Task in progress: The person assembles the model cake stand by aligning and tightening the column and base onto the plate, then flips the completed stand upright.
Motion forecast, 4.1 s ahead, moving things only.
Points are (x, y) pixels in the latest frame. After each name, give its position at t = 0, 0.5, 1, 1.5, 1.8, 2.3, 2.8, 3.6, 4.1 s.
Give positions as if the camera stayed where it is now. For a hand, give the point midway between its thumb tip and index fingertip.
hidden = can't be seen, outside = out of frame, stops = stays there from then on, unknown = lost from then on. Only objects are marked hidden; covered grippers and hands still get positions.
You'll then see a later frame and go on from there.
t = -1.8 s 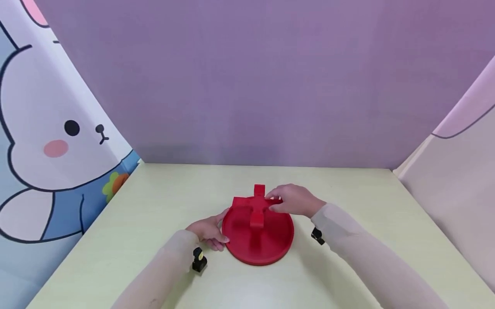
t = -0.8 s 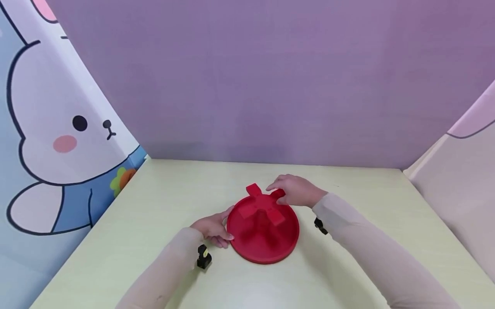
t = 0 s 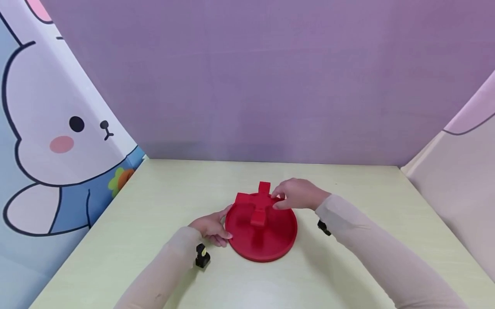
right hand: (273, 204) (269, 196) (270, 200) (271, 211) (270, 214) (267, 200) (264, 204) (267, 208) (267, 208)

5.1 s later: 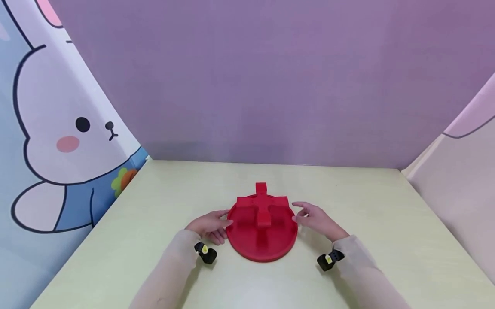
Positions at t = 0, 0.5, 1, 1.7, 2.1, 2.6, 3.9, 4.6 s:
red model cake stand: (262, 225) (262, 226) (262, 226) (264, 225) (267, 224) (271, 218) (273, 204) (278, 193)
left hand: (231, 218) (233, 219) (233, 221) (232, 224) (234, 222) (240, 217) (238, 202) (227, 190)
right hand: (291, 212) (290, 221) (289, 219) (294, 218) (297, 220) (305, 214) (307, 211) (311, 201)

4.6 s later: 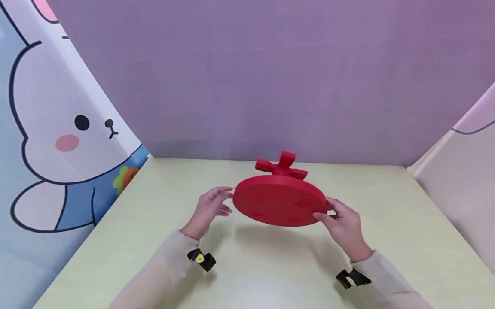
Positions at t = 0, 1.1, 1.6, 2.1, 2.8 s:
red model cake stand: (280, 197) (276, 200) (274, 205) (270, 205) (269, 206)
right hand: (314, 206) (313, 199) (309, 200) (305, 203) (303, 205)

